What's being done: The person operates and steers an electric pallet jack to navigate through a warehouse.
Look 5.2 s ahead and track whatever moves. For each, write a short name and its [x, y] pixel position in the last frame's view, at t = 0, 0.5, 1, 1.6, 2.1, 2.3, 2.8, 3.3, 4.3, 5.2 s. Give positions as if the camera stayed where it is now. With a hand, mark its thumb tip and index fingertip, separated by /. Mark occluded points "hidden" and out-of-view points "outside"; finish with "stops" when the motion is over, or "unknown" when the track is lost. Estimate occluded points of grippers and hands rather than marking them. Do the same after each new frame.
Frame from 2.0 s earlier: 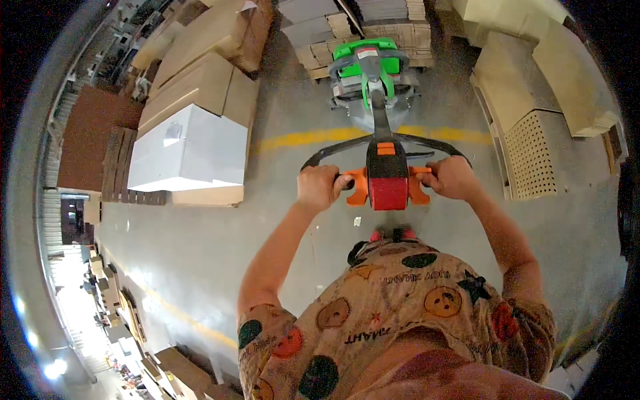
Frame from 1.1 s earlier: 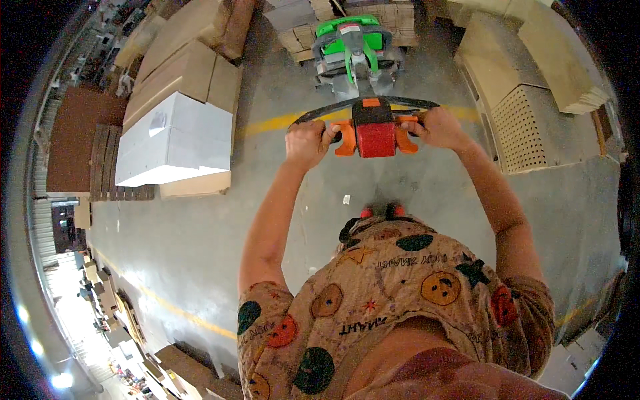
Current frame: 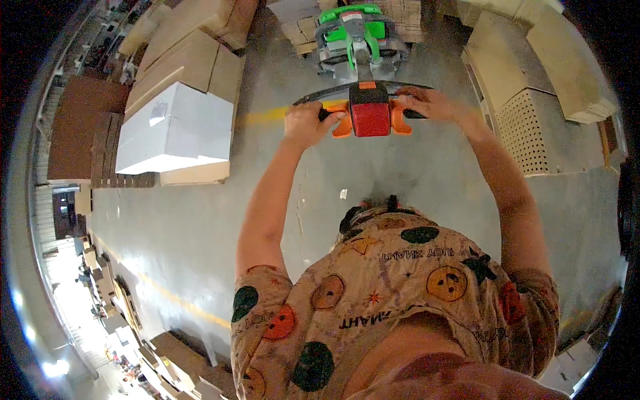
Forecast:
green electric pallet jack: [360, 53] [354, 43] [343, 36] [346, 36] [360, 37] [361, 39] [379, 51] [351, 114] [403, 364] outside
pallet stacked with flattened cardboard: [345, 10] [345, 10] [345, 10] [345, 10] [345, 10] [345, 10] [345, 10] [331, 20] [418, 364] outside
left hand: [343, 116]/[318, 116] [347, 126]/[319, 122] [339, 121]/[312, 118] [338, 127]/[320, 113] [332, 125]/[321, 106] [330, 121]/[318, 105] [339, 123]/[329, 102] [356, 207]/[342, 173] [352, 378]/[348, 367] outside
right hand: [402, 96]/[397, 99] [385, 82]/[371, 89] [375, 74]/[363, 85] [378, 72]/[367, 84] [383, 67]/[383, 73] [434, 83]/[435, 76] [427, 270]/[431, 275] [410, 258]/[411, 261] [430, 373]/[430, 370] outside

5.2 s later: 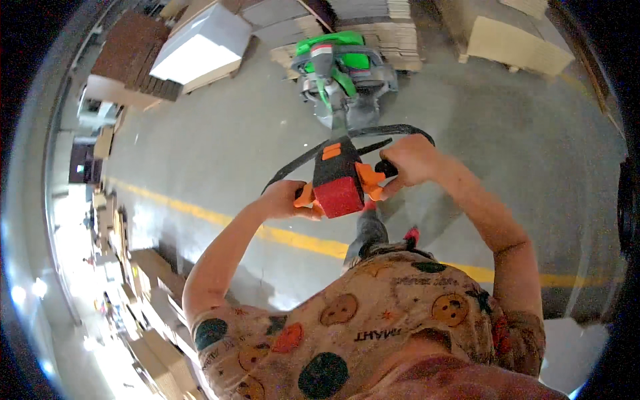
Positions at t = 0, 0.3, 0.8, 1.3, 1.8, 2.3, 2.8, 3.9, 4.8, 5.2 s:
green electric pallet jack: [338, 94] [341, 233] [433, 292] [485, 310] [540, 340] [563, 328] [588, 339] hidden hidden hidden
pallet stacked with flattened cardboard: [340, 20] [342, 62] [406, 57] [472, 134] [537, 176] [578, 193] [594, 239] [558, 302] [518, 361] [503, 376]
left hand: [317, 220]/[310, 199] [321, 341]/[304, 313] [361, 398]/[339, 386] outside outside [546, 395]/[534, 399] unknown
right hand: [387, 199]/[399, 166] [383, 335]/[395, 302] outside/[452, 378] outside/[512, 379] [555, 383]/[557, 364] unknown

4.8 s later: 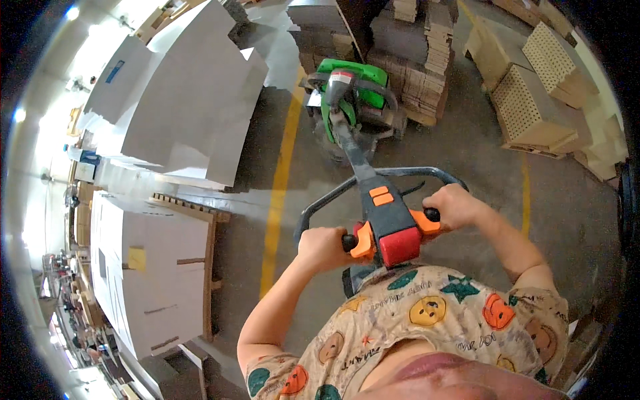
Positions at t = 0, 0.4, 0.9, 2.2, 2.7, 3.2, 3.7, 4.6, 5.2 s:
green electric pallet jack: [343, 115] [339, 112] [322, 123] [335, 184] [415, 141] [374, 120] [394, 120] [370, 330] [376, 353]
pallet stacked with flattened cardboard: [380, 42] [364, 35] [330, 46] [355, 99] [467, 35] hidden hidden hidden hidden
left hand: [368, 265]/[340, 245] [371, 265]/[341, 251] [372, 260]/[343, 240] [353, 294]/[326, 284] [454, 353]/[459, 355] [469, 321]/[467, 323] [484, 345]/[488, 344] outside outside
right hand: [433, 225]/[432, 212] [433, 224]/[434, 210] [433, 226]/[437, 204] [413, 249]/[414, 219] [421, 160]/[415, 148] [410, 146]/[406, 134] [378, 119]/[392, 107] [272, 354]/[287, 328] [296, 384]/[295, 362]

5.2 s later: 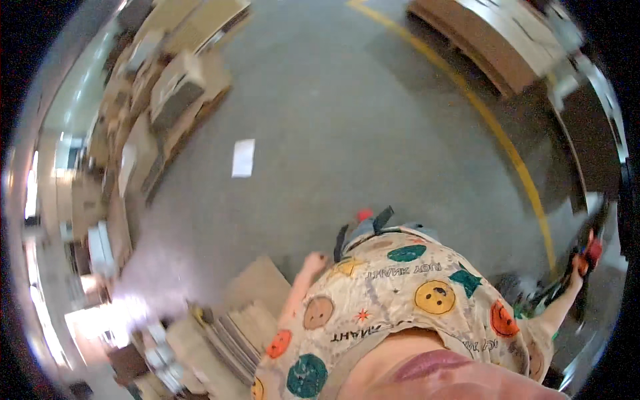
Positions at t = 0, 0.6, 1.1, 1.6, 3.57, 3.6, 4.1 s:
green electric pallet jack: [530, 295] [511, 217] [485, 166] [391, 69] [288, 41] [284, 39] [253, 41]
pallet stacked with flattened cardboard: hidden hidden hidden [391, 111] [298, 77] [295, 77] [266, 63]
left hand: [329, 258]/[324, 259] [284, 162]/[280, 166] [260, 88]/[259, 93] [279, 20]/[283, 20] [224, 39]/[223, 35] [221, 41]/[220, 38] [206, 58]/[205, 53]
right hand: [576, 254]/[576, 262] [536, 157]/[546, 168] [480, 90]/[499, 99] [358, 34]/[374, 47] [213, 65]/[218, 66] [212, 68]/[216, 68] [199, 84]/[208, 82]

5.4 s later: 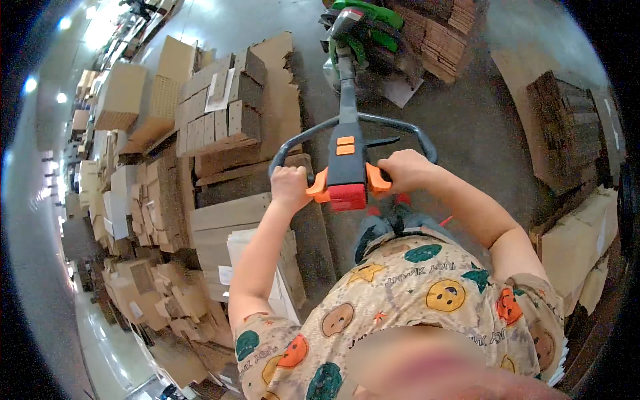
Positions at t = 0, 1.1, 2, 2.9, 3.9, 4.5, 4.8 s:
green electric pallet jack: [352, 55] [406, 191] [408, 304] [421, 368] [420, 391] outside outside
pallet stacked with flattened cardboard: [430, 28] [488, 116] [471, 278] [459, 368] outside outside outside
left hand: [309, 189]/[300, 181] [369, 309]/[356, 307] [417, 358]/[415, 357] [417, 387]/[415, 387] outside/[418, 399] outside outside
right hand: [381, 199]/[390, 175] [425, 317]/[430, 295] [470, 341]/[470, 332] [468, 369]/[466, 363] [466, 381]/[466, 376] [472, 388]/[474, 383] [472, 392]/[472, 388]

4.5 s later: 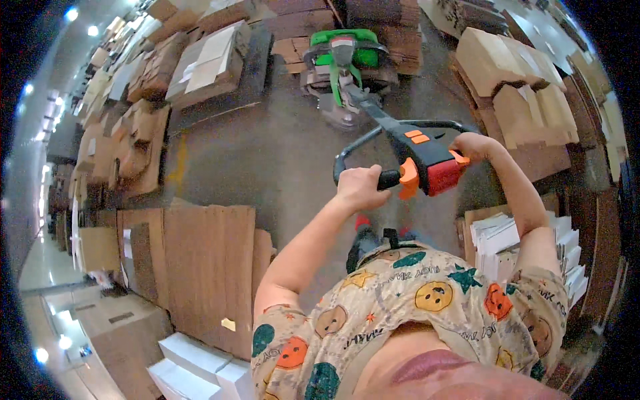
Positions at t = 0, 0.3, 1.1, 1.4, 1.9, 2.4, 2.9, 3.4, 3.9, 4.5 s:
green electric pallet jack: [346, 82] [359, 86] [378, 61] [373, 59] [381, 78] [400, 121] [393, 191] [392, 246] [398, 310] [401, 374]
pallet stacked with flattened cardboard: [350, 20] [367, 26] [355, 6] [352, 7] [362, 35] [376, 47] [386, 119] [388, 179] [410, 268] [416, 372]
left hand: [386, 192]/[374, 180] [401, 199]/[377, 187] [395, 200]/[373, 186] [389, 201]/[371, 187] [376, 239]/[353, 225] [383, 291]/[361, 268] [355, 313]/[349, 300] [365, 345]/[361, 334] [363, 385]/[359, 375] outside
right hand: [459, 167]/[456, 156] [460, 167]/[456, 156] [467, 184]/[463, 171] [466, 188]/[460, 174] [459, 221]/[458, 208] [450, 282]/[458, 258] [433, 311]/[440, 294] [439, 339]/[441, 321] [429, 378]/[434, 367] outside

